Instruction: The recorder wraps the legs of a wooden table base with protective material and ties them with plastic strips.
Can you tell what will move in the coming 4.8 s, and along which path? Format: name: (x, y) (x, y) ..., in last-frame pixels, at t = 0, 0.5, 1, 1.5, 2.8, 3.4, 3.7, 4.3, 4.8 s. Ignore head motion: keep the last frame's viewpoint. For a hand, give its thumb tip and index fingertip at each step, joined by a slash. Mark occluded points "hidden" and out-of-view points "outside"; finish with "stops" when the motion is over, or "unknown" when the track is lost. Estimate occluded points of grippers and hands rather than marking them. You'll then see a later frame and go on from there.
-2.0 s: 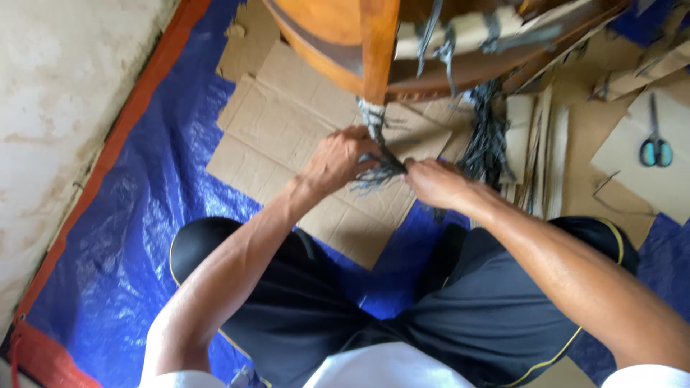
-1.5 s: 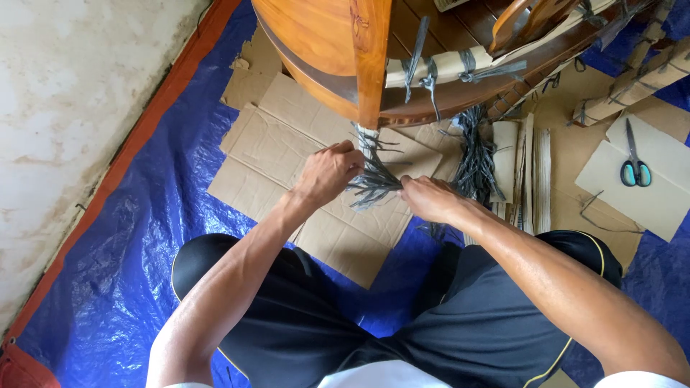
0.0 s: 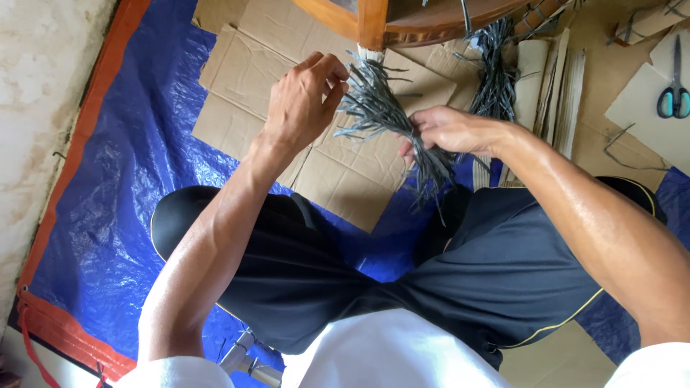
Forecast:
tied bundle of grey plastic strips: (415, 136) (408, 129) (403, 124) (408, 125) (375, 164) (384, 156) (384, 140) (384, 137) (388, 142)
left hand: (343, 84)/(341, 78) (390, 132)/(381, 124) (398, 152)/(392, 148) (388, 153)/(383, 151) (388, 130)/(378, 126) (394, 138)/(337, 73) (388, 141)/(376, 130) (380, 136)/(361, 123) (374, 129)/(383, 122)
right hand: (417, 143)/(399, 138) (415, 139)/(402, 123) (405, 126)/(411, 124) (418, 106)/(423, 123) (388, 144)/(381, 139) (393, 126)/(386, 130) (393, 122)/(387, 130) (387, 136)/(387, 131) (385, 130)/(400, 128)

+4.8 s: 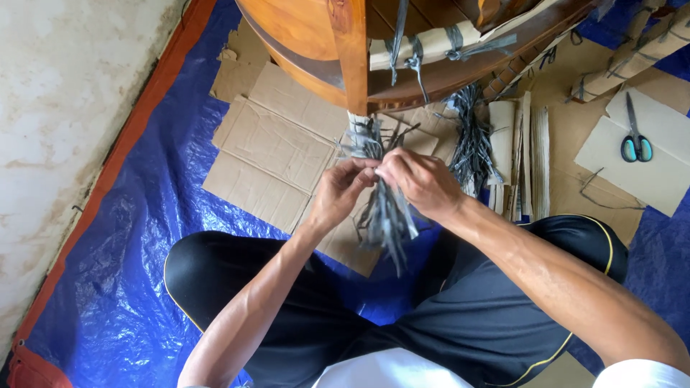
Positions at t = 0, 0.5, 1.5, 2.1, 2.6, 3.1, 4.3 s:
tied bundle of grey plastic strips: (383, 183) (367, 166) (393, 171) (391, 174) (403, 191) (391, 207) (406, 214)
single grey plastic strip: hidden hidden (356, 153) (343, 144) (291, 138) (303, 157) hidden
left hand: (370, 172)/(377, 165) (350, 161)/(351, 160) (342, 141)/(341, 140) (338, 148)/(332, 148) (228, 101)/(230, 113) (243, 120)/(248, 123) (347, 134)/(351, 126)
right hand: (379, 173)/(392, 171) (389, 164)/(399, 163) (386, 187)/(385, 181) (391, 187)/(397, 188) (405, 203)/(412, 203) (395, 201)/(392, 173) (402, 149)/(402, 146)

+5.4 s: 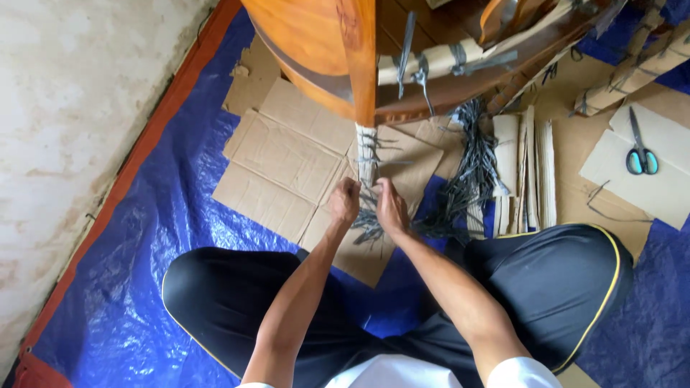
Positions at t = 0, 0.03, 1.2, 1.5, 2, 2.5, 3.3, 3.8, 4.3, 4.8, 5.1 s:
tied bundle of grey plastic strips: (410, 227) (410, 227) (410, 227) (410, 227) (410, 227) (410, 227) (410, 227) (401, 247) (398, 257) (390, 254) (392, 260)
single grey plastic strip: (367, 185) (367, 187) (364, 195) (367, 190) (367, 188) (365, 181) (381, 179) (376, 194) (385, 184) stops
left hand: (358, 182)/(354, 188) (359, 183)/(355, 188) (363, 199)/(362, 197) (364, 200)/(364, 197) (370, 202)/(370, 200) (379, 206)/(381, 203) (392, 232)/(397, 214) (401, 264)/(401, 245) (385, 258)/(383, 258) (375, 259)/(380, 258) (380, 267)/(384, 266)
right hand: (382, 189)/(384, 179) (381, 189)/(381, 181) (373, 199)/(369, 192) (373, 196)/(375, 191) (377, 189)/(379, 186) (380, 183)/(377, 177) (380, 176)/(375, 177) (380, 192)/(374, 186) (384, 182)/(378, 180) (387, 179)/(385, 181) (388, 179)/(387, 183)

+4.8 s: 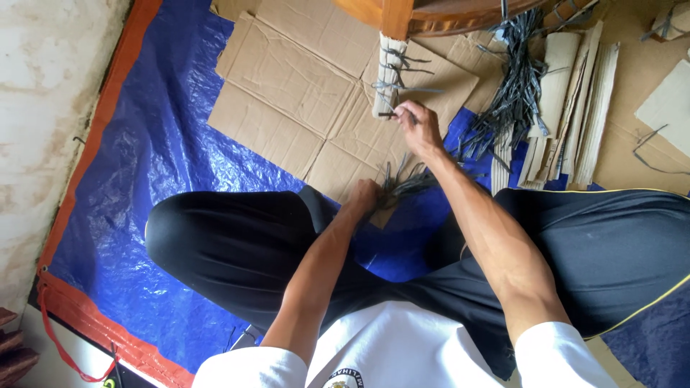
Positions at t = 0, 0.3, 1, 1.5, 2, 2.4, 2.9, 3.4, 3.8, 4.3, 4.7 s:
tied bundle of grey plastic strips: (395, 192) (397, 198) (348, 165) stops
single grey plastic strip: (392, 114) (394, 115) (396, 92) (384, 119) (372, 111) (382, 109) (460, 103) (359, 167) (377, 130) (436, 105) (397, 121)
thin plastic strand: hidden hidden hidden hidden hidden (353, 116) (339, 96) (352, 92) (324, 53) (293, 72) (269, 87)
left hand: (377, 195)/(382, 194) (382, 203)/(386, 202) (388, 132)/(362, 106) (377, 124)/(382, 126) (348, 119)/(360, 124) (340, 120)/(340, 129) (313, 108)/(313, 121) (329, 104)/(327, 122) (262, 46)/(272, 65) (147, 19)/(148, 31) (355, 97)/(355, 68)
right hand: (398, 107)/(395, 109) (399, 106)/(397, 111) (400, 88)/(395, 98) (391, 111)/(391, 108) (408, 97)/(403, 90) (395, 110)/(396, 109) (442, 110)/(452, 91) (345, 179)/(350, 163) (383, 149)/(384, 149) (432, 116)/(427, 115) (406, 119)/(408, 112)

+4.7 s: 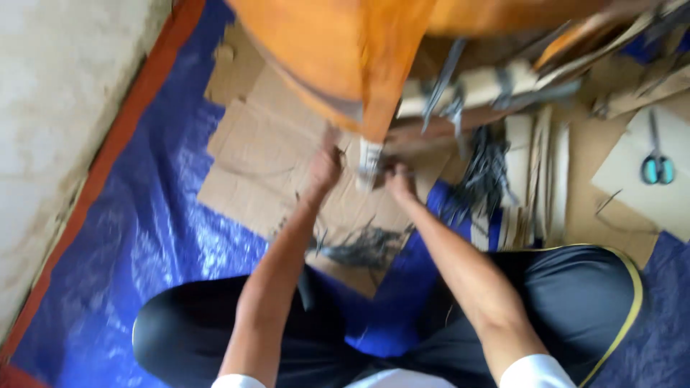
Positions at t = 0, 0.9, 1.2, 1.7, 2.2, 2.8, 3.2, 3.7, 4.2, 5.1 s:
single grey plastic strip: (379, 170) (365, 151) (358, 163) (368, 169) (354, 167) (357, 164) (365, 166) (363, 167) (354, 159) (360, 152)
left hand: (338, 152)/(336, 127) (351, 155)/(351, 154) (347, 160)/(348, 159) (347, 173)/(348, 170) (357, 182)/(357, 179) (351, 166)/(356, 154) (362, 158)/(359, 160) (356, 159)/(360, 160) (325, 154)/(331, 152) (316, 145)/(318, 146)
right hand: (388, 168)/(389, 161) (380, 154)/(379, 149) (376, 170)/(366, 157) (369, 168)/(367, 164) (359, 164)/(358, 160) (368, 170)/(361, 167) (365, 170)/(368, 168) (363, 172)/(366, 168) (373, 164)/(378, 163) (395, 150)/(401, 151)

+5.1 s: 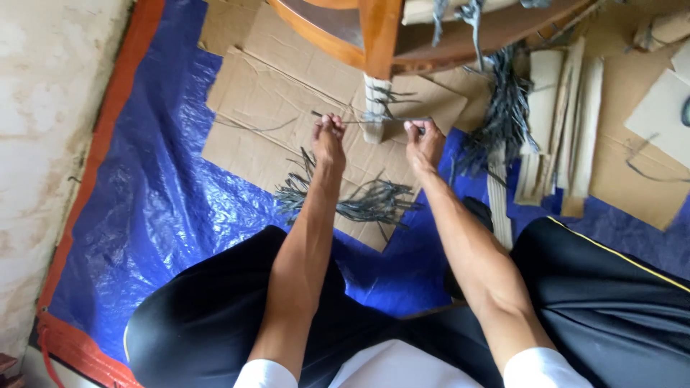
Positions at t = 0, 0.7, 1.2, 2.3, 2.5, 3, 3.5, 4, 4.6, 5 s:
left hand: (326, 116)/(328, 117) (324, 118)/(307, 112) (367, 119)/(365, 118) (372, 120)/(371, 120) (376, 124)/(374, 124) (373, 125)/(374, 129) (371, 127)/(371, 121) (371, 127)/(369, 123) (361, 123)/(360, 124) (351, 143)/(345, 141)
right hand: (410, 119)/(416, 120) (380, 116)/(382, 119) (383, 115)/(381, 116) (379, 129)/(375, 131) (381, 130)/(376, 131) (384, 124)/(387, 122) (382, 125)/(381, 119) (379, 127)/(379, 122) (394, 120)/(391, 123) (408, 119)/(407, 120)

